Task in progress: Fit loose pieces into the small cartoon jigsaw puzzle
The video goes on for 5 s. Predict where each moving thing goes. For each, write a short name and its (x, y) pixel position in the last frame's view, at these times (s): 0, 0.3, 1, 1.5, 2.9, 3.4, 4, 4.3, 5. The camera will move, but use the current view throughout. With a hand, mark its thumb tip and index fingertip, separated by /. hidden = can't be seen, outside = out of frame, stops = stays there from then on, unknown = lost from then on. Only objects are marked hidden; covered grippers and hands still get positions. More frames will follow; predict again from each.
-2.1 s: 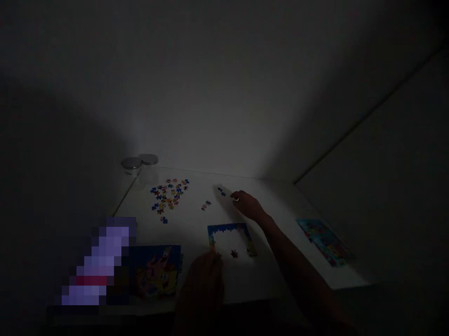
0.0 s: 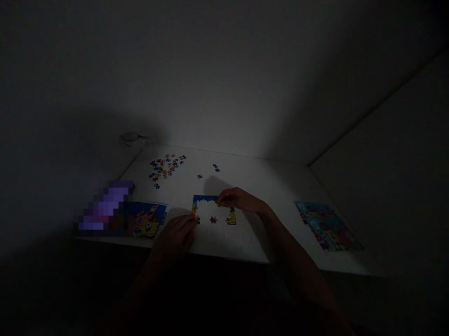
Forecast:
pink jigsaw piece: (217, 203) (217, 215) (216, 217) hidden (218, 217) stops
left hand: (191, 230)/(199, 223) (191, 231)/(200, 222) (211, 230)/(217, 223) stops
right hand: (219, 204)/(216, 204) (218, 215)/(216, 215) (221, 219)/(217, 221) (217, 218)/(216, 220) (221, 208)/(217, 209) (228, 191)/(225, 189) (227, 185)/(226, 184) (215, 183)/(213, 181) (204, 181)/(203, 179)

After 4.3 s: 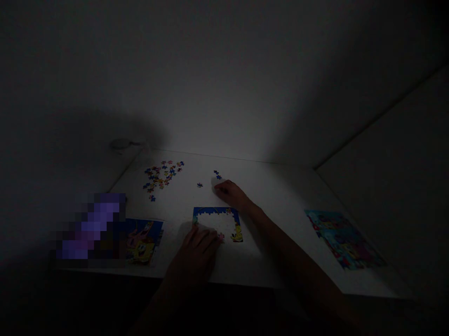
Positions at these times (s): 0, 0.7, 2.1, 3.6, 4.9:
blue and pink jigsaw piece: (200, 185) (204, 189) (224, 199) stops
dark blue jigsaw piece: (216, 173) (216, 173) (216, 173) (215, 172) (232, 214)
right hand: (216, 192)/(214, 191) (204, 191)/(203, 188) (228, 197)/(222, 197) (217, 176)/(216, 173) (232, 215)/(230, 214)

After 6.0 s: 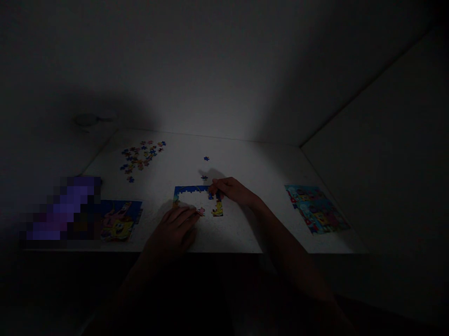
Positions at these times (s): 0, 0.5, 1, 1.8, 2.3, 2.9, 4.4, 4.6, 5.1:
dark blue jigsaw piece: (211, 196) (207, 208) (209, 211) (210, 212) (212, 211) (213, 212) hidden hidden (211, 209)
left hand: (193, 228)/(203, 216) (193, 228)/(202, 216) (193, 229)/(203, 215) (193, 228)/(203, 216) (203, 224)/(210, 216) (207, 225)/(214, 217) (205, 224)/(213, 215) (205, 224)/(216, 215) (205, 220)/(210, 211)
right hand: (211, 181)/(209, 193) (211, 207)/(207, 206) (213, 210)/(207, 212) (213, 211)/(208, 212) (217, 210)/(215, 208) (217, 215)/(217, 213) stops

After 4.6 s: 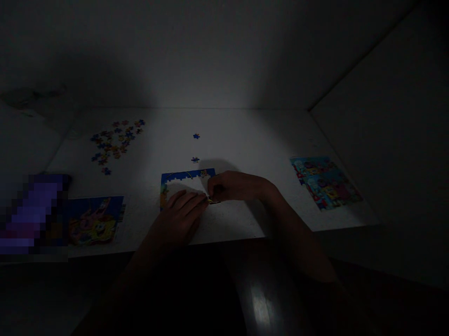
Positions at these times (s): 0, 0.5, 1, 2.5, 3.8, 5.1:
left hand: (199, 215)/(211, 204) (198, 210)/(203, 199) (202, 202)/(203, 195) (205, 204)/(206, 196) (183, 207)/(189, 203) (189, 206)/(193, 200)
right hand: (212, 203)/(212, 200) (211, 202)/(213, 200) (211, 201)/(212, 200) (210, 200)/(212, 200) (213, 200)/(211, 200) (203, 180)/(203, 181)

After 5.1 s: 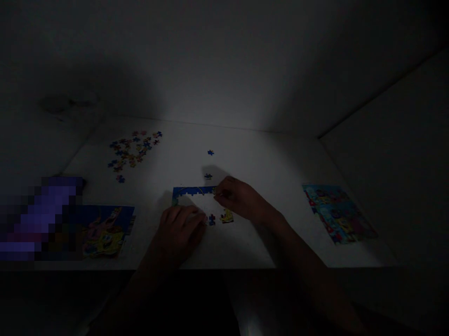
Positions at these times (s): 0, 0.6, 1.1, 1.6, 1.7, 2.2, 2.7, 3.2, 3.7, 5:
blue and pink jigsaw piece: (208, 176) (208, 176) (210, 179) (212, 194) (211, 199) (203, 216) stops
left hand: (200, 226)/(205, 219) (193, 225)/(199, 221) (197, 225)/(201, 218) (203, 237)/(210, 229) (203, 237)/(210, 230) (189, 228)/(194, 218) (193, 230)/(198, 223) stops
right hand: (216, 199)/(217, 200) (206, 177)/(206, 173) (210, 179)/(213, 176) (215, 198)/(214, 195) (215, 202)/(212, 200) (208, 218)/(205, 218) (208, 220)/(204, 222) (210, 218)/(202, 221) (206, 222)/(202, 224) (209, 228)/(205, 220)

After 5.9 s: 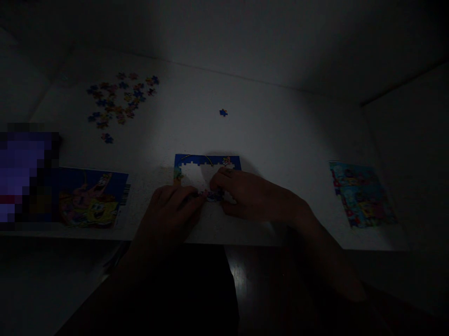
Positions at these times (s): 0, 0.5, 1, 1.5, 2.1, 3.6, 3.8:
left hand: (198, 206)/(204, 200) (198, 205)/(204, 200) (199, 206)/(204, 201) (198, 205)/(204, 200) (198, 206)/(204, 200) (212, 218)/(222, 209) (211, 218)/(222, 207)
right hand: (226, 204)/(214, 196) (217, 203)/(212, 196) (217, 203)/(213, 195) (218, 202)/(212, 195) (218, 204)/(211, 201) (230, 195)/(223, 196) (228, 194)/(224, 197)

